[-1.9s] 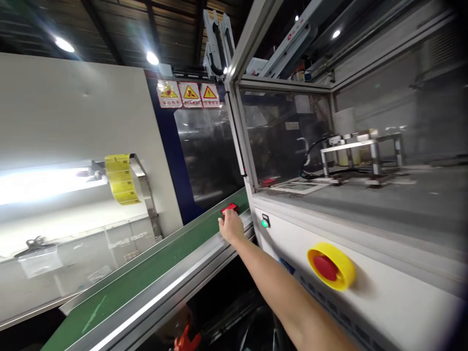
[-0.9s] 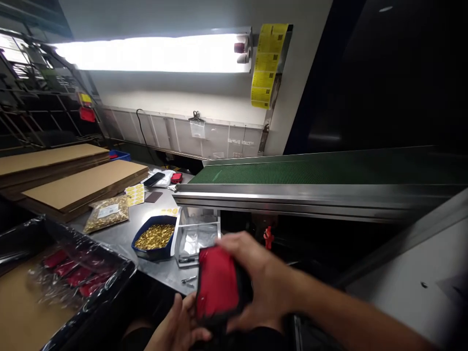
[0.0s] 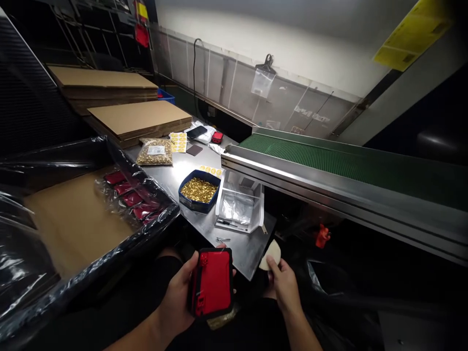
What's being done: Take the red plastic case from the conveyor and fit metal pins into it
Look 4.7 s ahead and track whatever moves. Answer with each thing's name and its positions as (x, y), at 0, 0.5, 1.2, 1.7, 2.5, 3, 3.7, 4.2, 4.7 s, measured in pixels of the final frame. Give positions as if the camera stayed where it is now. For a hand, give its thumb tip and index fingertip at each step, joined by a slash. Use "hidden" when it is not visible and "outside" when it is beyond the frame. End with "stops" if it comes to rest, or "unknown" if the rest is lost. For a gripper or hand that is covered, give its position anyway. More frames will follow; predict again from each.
red plastic case with black rim: (213, 283) (218, 288) (217, 294) (221, 306) (214, 293) (212, 279) (210, 312) (214, 319) (215, 291)
beige teardrop sponge pad: (271, 255) (242, 291) (250, 287) (251, 303) (245, 246) stops
left hand: (199, 251)/(224, 249) (207, 256)/(225, 251) (211, 258)/(232, 270) (211, 263)/(237, 267) (203, 256)/(234, 275) (223, 305)/(216, 253) outside/(211, 280) outside/(215, 286) (193, 287)/(208, 255)
right hand: (266, 258)/(266, 264) (230, 296)/(227, 283) (241, 286)/(239, 274) (247, 298)/(248, 283) (246, 243)/(244, 244) (222, 281)/(225, 264) (227, 316)/(229, 282) (243, 300)/(232, 281) (219, 323)/(230, 266)

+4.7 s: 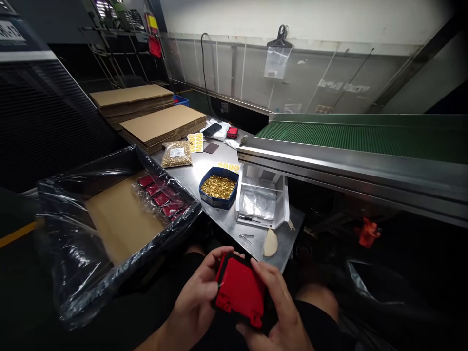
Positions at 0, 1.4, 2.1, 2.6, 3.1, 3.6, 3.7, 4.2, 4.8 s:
red plastic case with black rim: (240, 290) (213, 290) (217, 296) (222, 307) (226, 318) (230, 319) (228, 314) (226, 312) (230, 317)
small metal nail clippers: (246, 237) (244, 237) (211, 281) (223, 277) (220, 279) (226, 276) (233, 278) (226, 285) (227, 282)
left hand: (216, 284)/(230, 252) (187, 250)/(212, 246) (195, 249)/(223, 247) (202, 250)/(229, 252) (210, 254)/(234, 257) (213, 254)/(237, 260) (209, 252)/(235, 257) (207, 252)/(235, 256) (213, 255)/(238, 262)
right hand: (247, 322)/(254, 264) (244, 242)/(243, 239) (217, 287)/(216, 296) (231, 289)/(227, 282) (229, 290)/(221, 280) (236, 288)/(230, 286) (236, 289)/(232, 286) (230, 296)/(227, 295) (238, 297)/(232, 282)

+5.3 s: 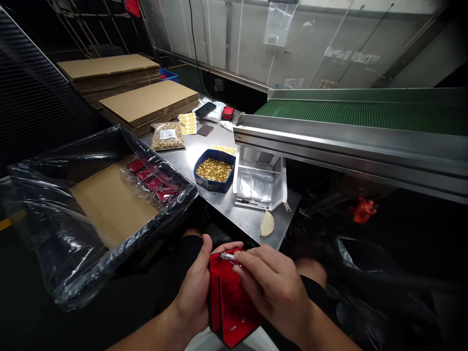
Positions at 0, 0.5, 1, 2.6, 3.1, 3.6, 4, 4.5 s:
red plastic case with black rim: (233, 297) (233, 288) (247, 285) (254, 279) (258, 288) (251, 297) (255, 289) (264, 281)
small metal nail clippers: (230, 257) (241, 301) (262, 244) (274, 246) (276, 247) (261, 255) (272, 245) (285, 246)
left hand: (213, 236)/(240, 244) (218, 235)/(240, 245) (236, 275)/(228, 249) (256, 298)/(244, 287) (246, 268)/(250, 273) (243, 256)/(244, 279) (243, 260)/(237, 282) (237, 257)/(246, 278)
right hand: (242, 271)/(232, 260) (253, 315)/(246, 290) (272, 241)/(261, 258) (283, 244)/(272, 250) (284, 247)/(273, 253) (267, 250)/(258, 258) (279, 243)/(269, 254) (293, 254)/(281, 255)

